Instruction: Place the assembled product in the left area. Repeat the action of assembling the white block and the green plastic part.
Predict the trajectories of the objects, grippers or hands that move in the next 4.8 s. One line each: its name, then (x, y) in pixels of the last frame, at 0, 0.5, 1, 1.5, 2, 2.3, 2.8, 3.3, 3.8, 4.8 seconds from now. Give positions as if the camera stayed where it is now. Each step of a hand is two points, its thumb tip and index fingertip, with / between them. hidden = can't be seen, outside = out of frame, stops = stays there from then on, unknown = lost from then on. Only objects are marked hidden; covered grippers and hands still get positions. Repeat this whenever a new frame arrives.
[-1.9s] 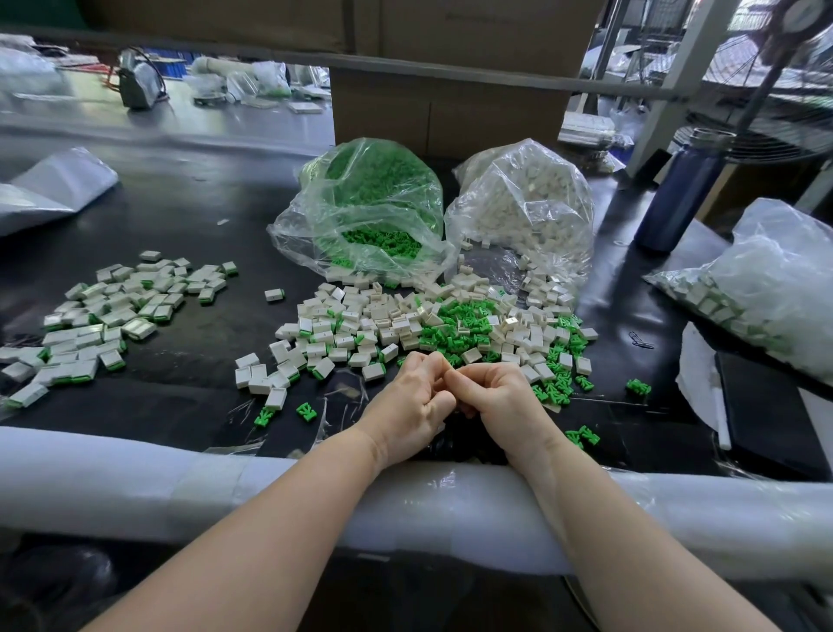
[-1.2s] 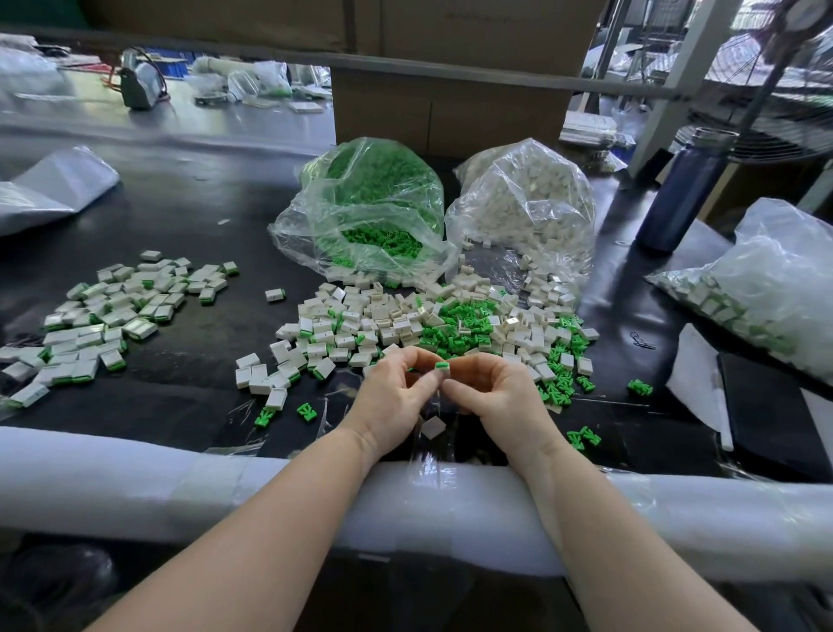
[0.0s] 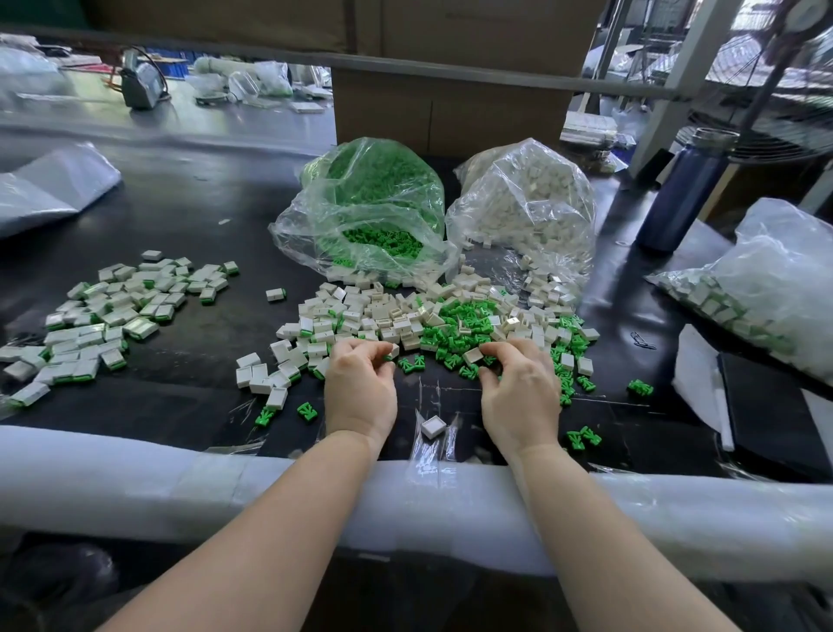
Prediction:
white block: (392, 352) (417, 360) (443, 370) (440, 379) (443, 377) (448, 381) (445, 382) (445, 394) (446, 400) (447, 387)
green plastic part: hidden hidden hidden (464, 372) (463, 363) (458, 371) (454, 373) (453, 389) hidden hidden
left hand: (384, 355)/(386, 339) (400, 363)/(383, 341) (440, 374)/(441, 359) (438, 376)/(439, 371) (444, 376)/(441, 371) (446, 380)/(454, 374) (438, 376)/(451, 374) (440, 383)/(451, 381) (444, 388)/(455, 386) (443, 380)/(449, 392)
right hand: (484, 362)/(482, 342) (473, 365)/(468, 350) (445, 375)/(438, 360) (462, 363)/(466, 364) (461, 364)/(453, 356) (457, 369)/(462, 365) (453, 380)/(456, 374) (450, 392)/(455, 382) (450, 396)/(454, 388) (449, 375)/(448, 387)

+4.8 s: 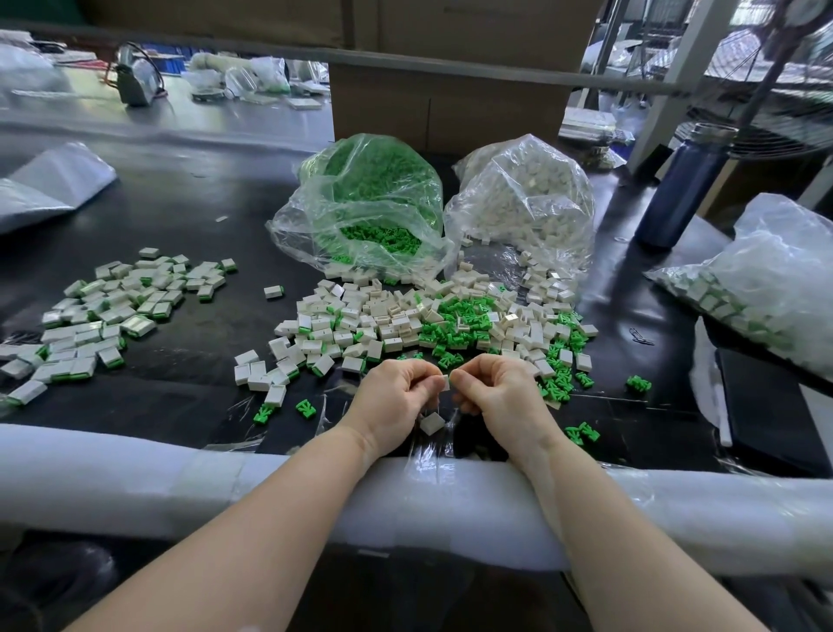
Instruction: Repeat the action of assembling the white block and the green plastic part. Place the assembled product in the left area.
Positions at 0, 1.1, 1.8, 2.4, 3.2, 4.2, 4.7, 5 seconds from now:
left hand: (442, 376)/(447, 389) (445, 385)/(450, 390) (436, 381)/(446, 378) (445, 387)/(460, 379) (453, 376)/(455, 372) (387, 349)/(382, 328) (393, 359)/(376, 339) (419, 356)/(423, 337)
right hand: (447, 371)/(447, 383) (444, 384)/(445, 393) (445, 369)/(444, 377) (437, 368)/(427, 379) (448, 357)/(436, 364) (512, 353)/(511, 350) (515, 360)/(513, 349) (458, 356)/(460, 352)

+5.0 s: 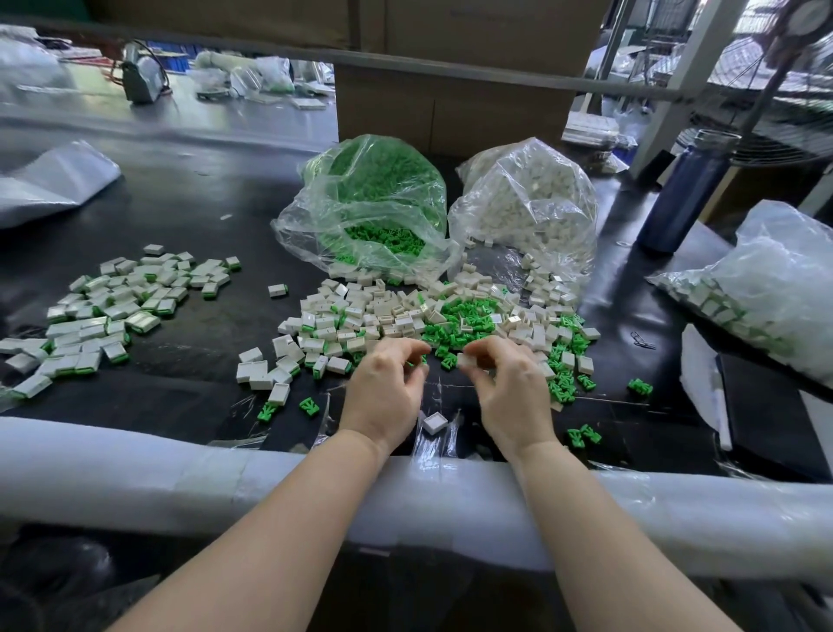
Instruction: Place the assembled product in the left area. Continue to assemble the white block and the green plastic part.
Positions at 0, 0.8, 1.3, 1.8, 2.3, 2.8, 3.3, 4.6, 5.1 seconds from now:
white block: hidden (435, 374) (443, 374) (445, 377) (446, 381) (446, 391) (447, 398) (441, 389) (441, 374)
green plastic part: (483, 376) (482, 373) (453, 368) (453, 376) (453, 381) hidden hidden hidden (449, 373)
left hand: (423, 356)/(427, 337) (436, 372)/(439, 365) (444, 372)/(449, 368) (445, 375)/(451, 371) (443, 375)/(451, 375) (444, 384)/(452, 384) (447, 392)/(457, 394) (441, 382)/(452, 383) (440, 370)/(446, 367)
right hand: (462, 357)/(463, 352) (481, 364)/(487, 359) (455, 370)/(449, 362) (455, 373)/(449, 372) (451, 378)/(455, 372) (448, 389)/(454, 380) (452, 397)/(455, 385) (445, 379)/(449, 395) (449, 365)/(450, 374)

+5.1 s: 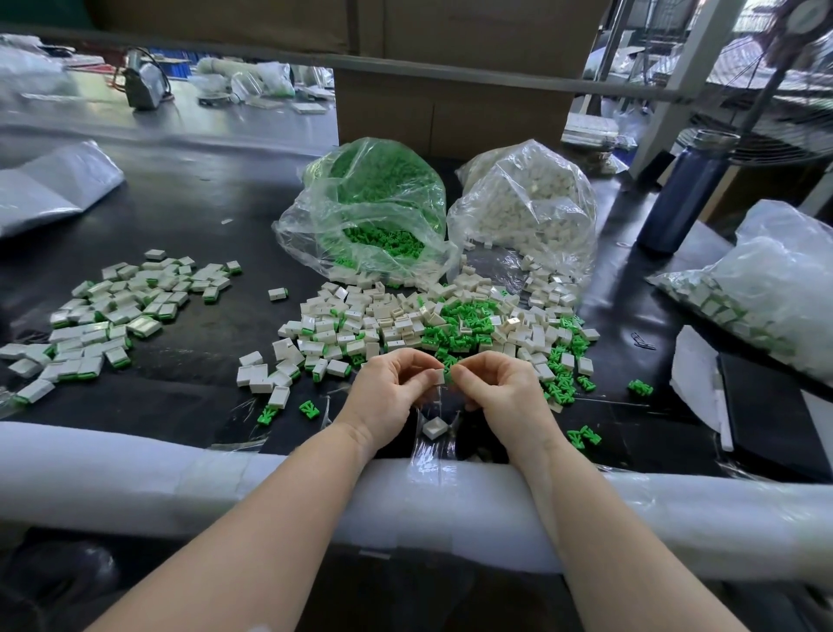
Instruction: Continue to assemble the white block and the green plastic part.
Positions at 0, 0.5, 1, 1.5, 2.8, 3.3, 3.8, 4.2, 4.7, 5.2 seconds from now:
left hand: (439, 372)/(445, 369) (442, 389)/(451, 388) (451, 391)/(450, 374) (444, 372)/(454, 380) stops
right hand: (448, 368)/(449, 376) (445, 381)/(446, 397) (452, 376)/(451, 373) (453, 367)/(451, 378) (450, 363)/(453, 378) (451, 367)/(453, 380) (448, 371)/(447, 379) (450, 369)/(452, 383) (451, 372)/(451, 370) (454, 370)/(452, 379)

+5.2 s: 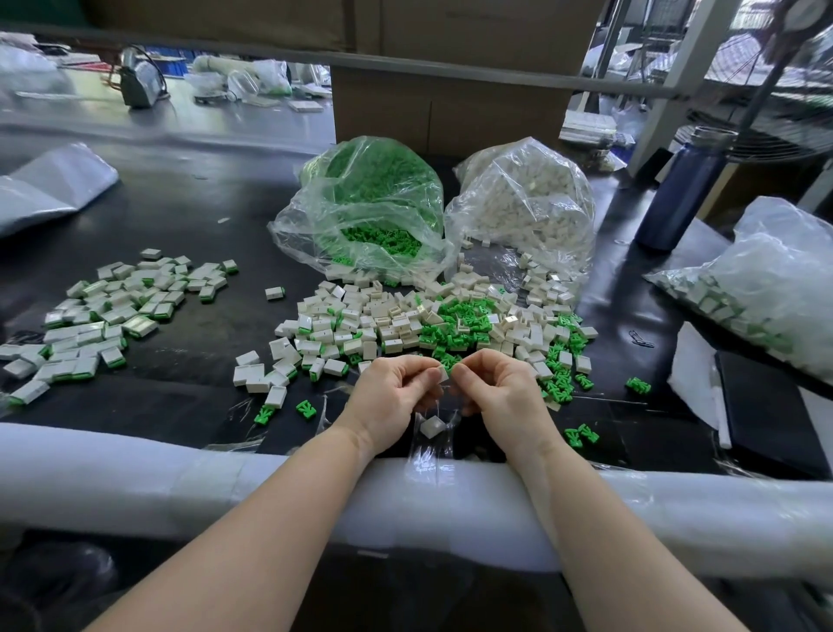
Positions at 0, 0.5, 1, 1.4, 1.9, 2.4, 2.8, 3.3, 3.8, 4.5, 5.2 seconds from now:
white block: (442, 375) (442, 391) (443, 397) (443, 384) (444, 395) (444, 386) (435, 369) (442, 388) (444, 382) (445, 392) (444, 398)
left hand: (437, 371)/(451, 372) (442, 384)/(449, 386) (443, 387)/(444, 393) (439, 376)/(449, 385) (443, 387)/(447, 394) (442, 378)/(450, 383) (443, 371)/(447, 371) (442, 376)/(449, 385) (454, 392)/(449, 371) (444, 387)/(453, 395) (444, 388)/(449, 388)
right hand: (451, 368)/(449, 378) (447, 379)/(450, 393) (448, 386)/(450, 397) (446, 375)/(448, 390) (449, 387)/(451, 400) (447, 376)/(449, 391) (457, 362)/(452, 373) (446, 373)/(447, 389) (455, 373)/(454, 370) (450, 376)/(450, 391) (447, 385)/(448, 399)

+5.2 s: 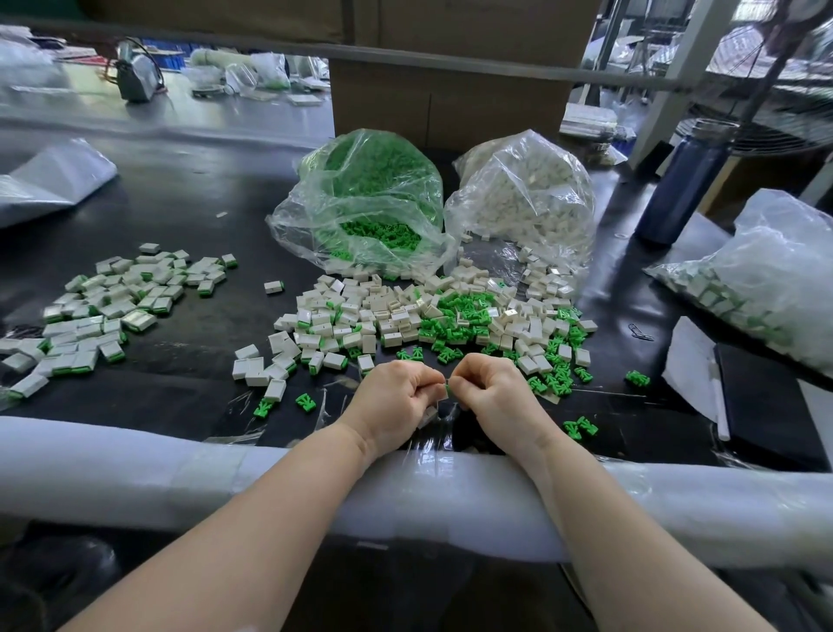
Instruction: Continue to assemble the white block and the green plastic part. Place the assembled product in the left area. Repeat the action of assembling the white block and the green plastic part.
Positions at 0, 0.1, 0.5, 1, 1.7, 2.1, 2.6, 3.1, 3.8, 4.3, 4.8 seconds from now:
white block: (444, 391) (444, 387) (442, 374) (438, 378) (438, 377) (437, 371) (444, 412) stops
green plastic part: (448, 388) (448, 385) (449, 373) (450, 375) (449, 375) (449, 375) (460, 418) stops
white block: hidden hidden hidden hidden (491, 351) (474, 365) (450, 385) (434, 362) (441, 373) (445, 375) (442, 386)
green plastic part: hidden hidden hidden hidden hidden hidden (497, 363) (460, 360) (449, 372) hidden hidden
left hand: (443, 381)/(448, 381) (442, 377)/(446, 384) (439, 368)/(446, 365) (439, 371)/(440, 357) (442, 372)/(442, 353) (442, 368)/(443, 356) (447, 380)/(457, 384) (430, 355)/(439, 357) (438, 369)/(446, 368) (442, 371)/(452, 369) (441, 380)/(452, 380)
right hand: (447, 378)/(448, 392) (447, 372)/(447, 386) (450, 361)/(449, 375) (518, 359)/(528, 337) (506, 342)/(497, 341) (455, 361)/(452, 358) (498, 362)/(498, 357) (464, 358)/(459, 355) (451, 372)/(443, 369) (450, 370)/(447, 366) (444, 383)/(448, 376)

